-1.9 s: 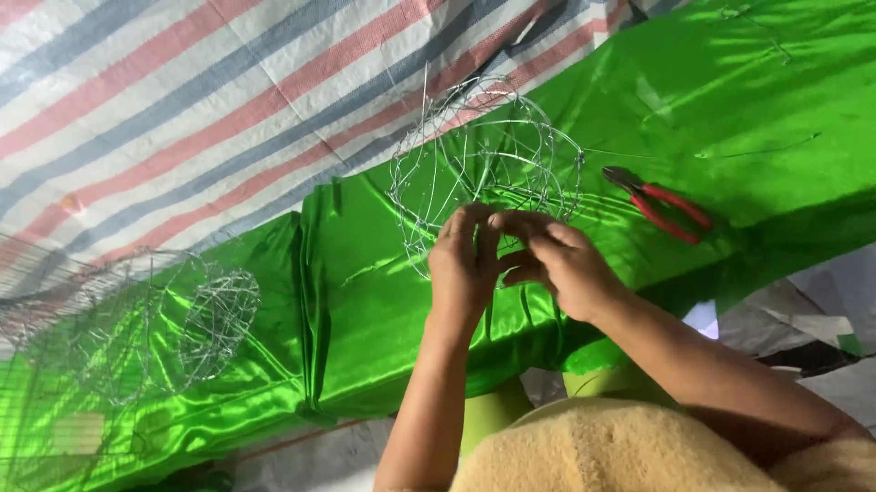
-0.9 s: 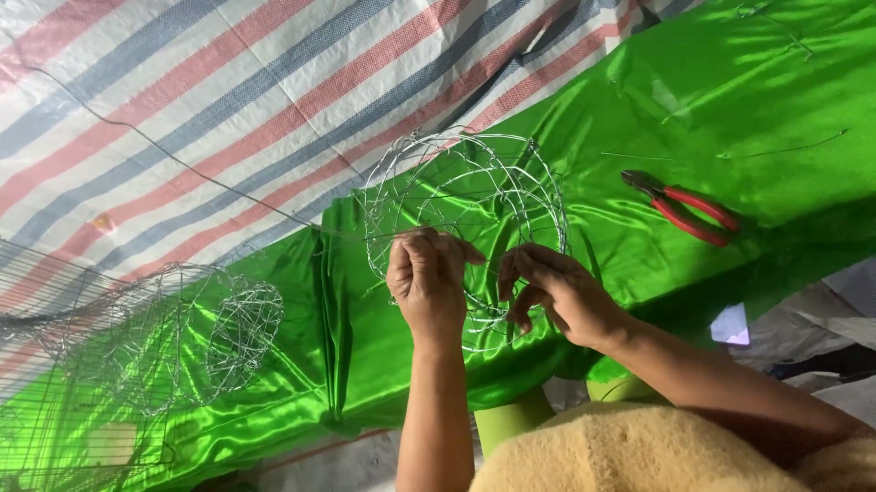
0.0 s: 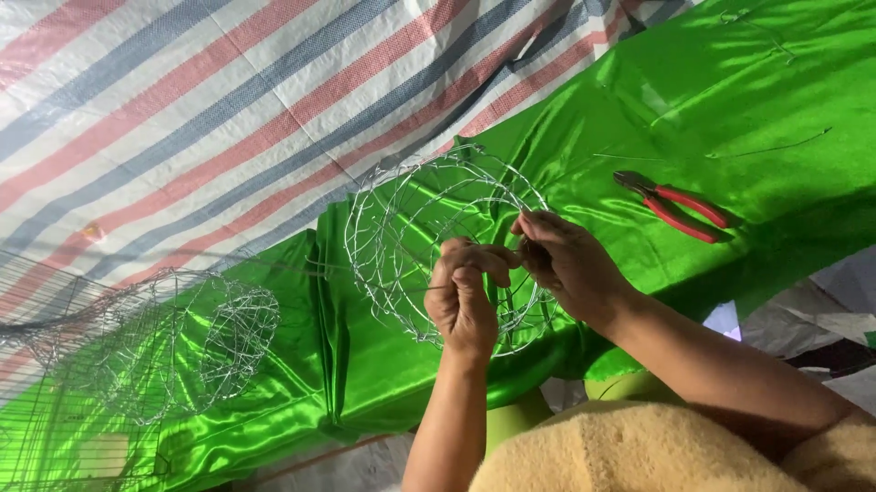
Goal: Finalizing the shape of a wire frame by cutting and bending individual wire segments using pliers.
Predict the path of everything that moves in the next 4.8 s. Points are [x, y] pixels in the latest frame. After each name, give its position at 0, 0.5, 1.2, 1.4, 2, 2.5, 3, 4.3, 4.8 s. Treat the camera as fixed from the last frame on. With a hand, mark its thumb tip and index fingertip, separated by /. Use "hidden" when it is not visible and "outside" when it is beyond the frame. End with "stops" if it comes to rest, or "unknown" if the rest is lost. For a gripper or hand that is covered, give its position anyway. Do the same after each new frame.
round silver wire frame: [452, 249] [442, 267] [451, 268] [445, 275] [444, 267] [470, 232] [475, 226] [473, 209] [490, 232]
left hand: [460, 275]/[502, 269] [499, 260]/[523, 281] [390, 241]/[416, 250] [363, 227]/[389, 234] [386, 210]/[402, 207] [397, 207]/[369, 178] [430, 286]/[389, 267] [456, 294]/[423, 272] [415, 307]/[404, 284]
right hand: [524, 220]/[515, 225] [503, 202]/[494, 220] [495, 215]/[487, 219] [490, 227]/[485, 227] [507, 223]/[493, 218] [523, 200]/[516, 195] [572, 191]/[567, 171] [555, 248]/[579, 191] [591, 240]/[601, 195]

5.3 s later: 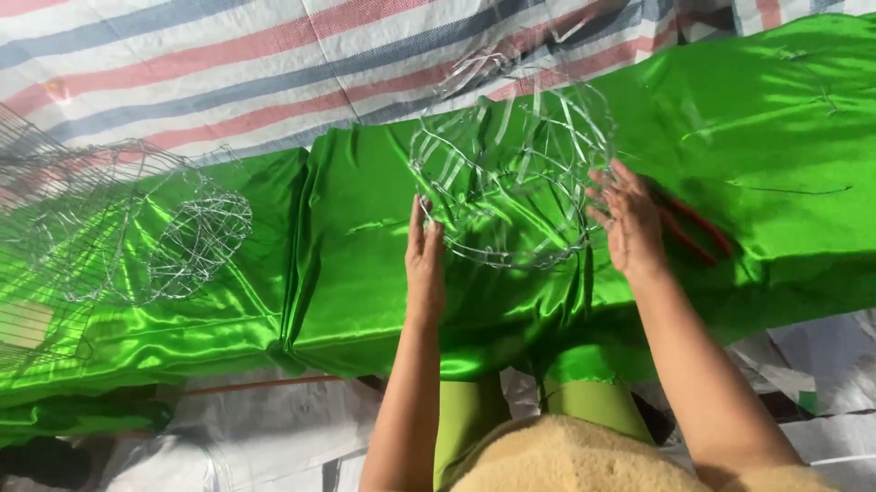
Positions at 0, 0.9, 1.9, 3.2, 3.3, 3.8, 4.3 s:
red-handled cutting pliers: [684, 221] [684, 221] [684, 221] [684, 221] [684, 221] [684, 221] [666, 202]
left hand: [434, 224]/[417, 196] [401, 196]/[402, 177] [376, 149]/[405, 129] [449, 181]/[404, 132] [467, 191]/[405, 134] [513, 207]/[479, 156] [506, 207]/[481, 163]
right hand: [617, 184]/[623, 155] [644, 163]/[622, 138] [609, 142]/[620, 104] [557, 177]/[583, 121] [536, 192]/[565, 124] [511, 192]/[521, 146] [661, 211]/[684, 192]

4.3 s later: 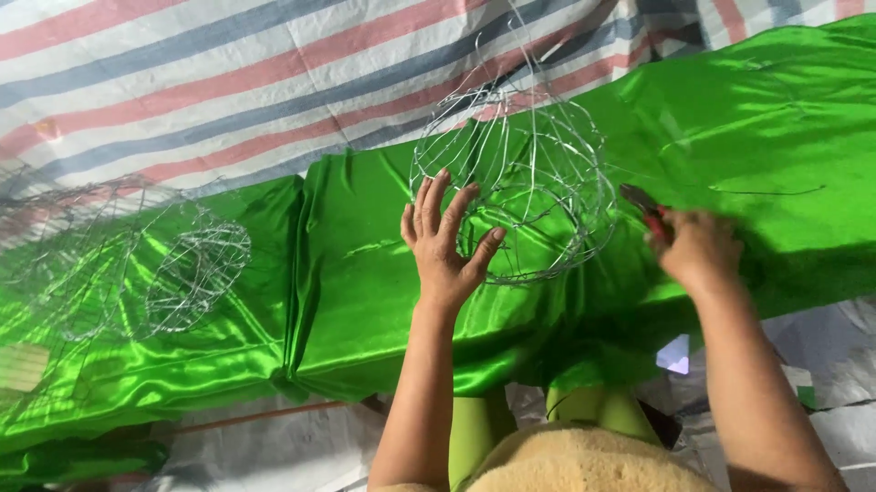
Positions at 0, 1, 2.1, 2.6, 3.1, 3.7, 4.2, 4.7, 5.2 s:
round silver wire frame: [512, 184] [514, 185] [518, 188] [518, 188] [505, 185] [493, 190] [500, 190] [515, 185] [520, 181]
red-handled cutting pliers: [652, 219] [676, 253] [670, 269] [598, 248] [590, 236] [569, 234] [563, 247] [571, 258] [565, 262]
left hand: [501, 232]/[476, 192] [494, 231]/[474, 220] [529, 231]/[505, 204] [511, 227]/[478, 195] [517, 230]/[498, 219] [520, 233]/[497, 219] [531, 235]/[490, 187] [534, 230]/[498, 184] [534, 227]/[500, 180]
right hand: [647, 227]/[667, 208] [666, 300]/[657, 282] [673, 314]/[636, 287] [619, 276]/[566, 257] [605, 260]/[571, 255] [587, 270]/[574, 265] [585, 297]/[570, 280] [585, 307]/[568, 282] [564, 307]/[563, 285]

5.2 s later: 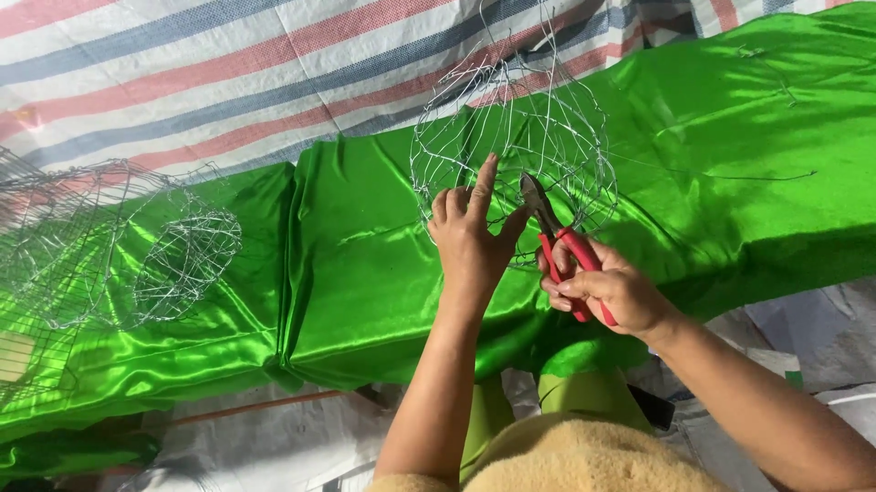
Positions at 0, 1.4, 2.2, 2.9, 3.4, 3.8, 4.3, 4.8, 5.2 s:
red-handled cutting pliers: [560, 246] [561, 232] [564, 259] [572, 264] [598, 267] [622, 260] [615, 252] stops
left hand: [527, 212]/[493, 163] [538, 205]/[498, 173] [533, 203]/[501, 179] [496, 195]/[501, 181] [500, 199]/[510, 190] [503, 205]/[511, 201] [508, 214]/[513, 202] [512, 220]/[516, 208] [510, 224]/[516, 209]
right hand: [558, 292]/[558, 270] [567, 291]/[554, 269] [574, 299]/[574, 262] [592, 316]/[562, 268] [624, 321]/[563, 262] [654, 309]/[584, 271] [650, 292]/[669, 285] [651, 290]/[592, 283] [643, 291]/[615, 295]

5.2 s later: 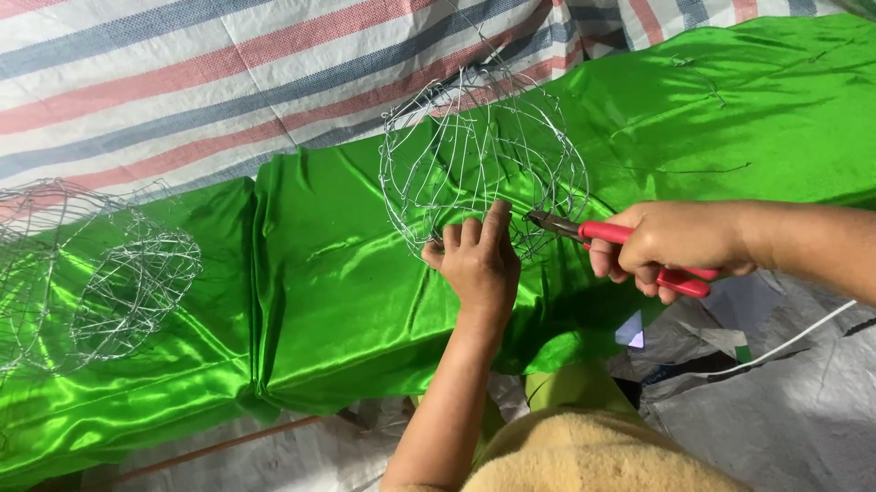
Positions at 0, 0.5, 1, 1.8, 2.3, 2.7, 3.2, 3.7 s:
round silver wire frame: [483, 167] [483, 166] [501, 158] [504, 148] [503, 154] [500, 154] [502, 151] [487, 149]
red-handled cutting pliers: [605, 243] [599, 258] [584, 271] [568, 269] [593, 274] [570, 271] [559, 268] [546, 257]
left hand: [497, 220]/[503, 205] [497, 209]/[500, 198] [499, 201]/[499, 174] [524, 214]/[512, 200] [511, 218]/[508, 212] [510, 217]/[508, 212] [512, 216]/[508, 210] [497, 202]/[498, 206]
right hand: [637, 272]/[608, 279] [620, 291]/[562, 268] [610, 327]/[546, 271] [603, 318]/[528, 256] [657, 308]/[560, 270] [622, 317]/[536, 272] [603, 321]/[535, 284] [557, 304]/[541, 284]

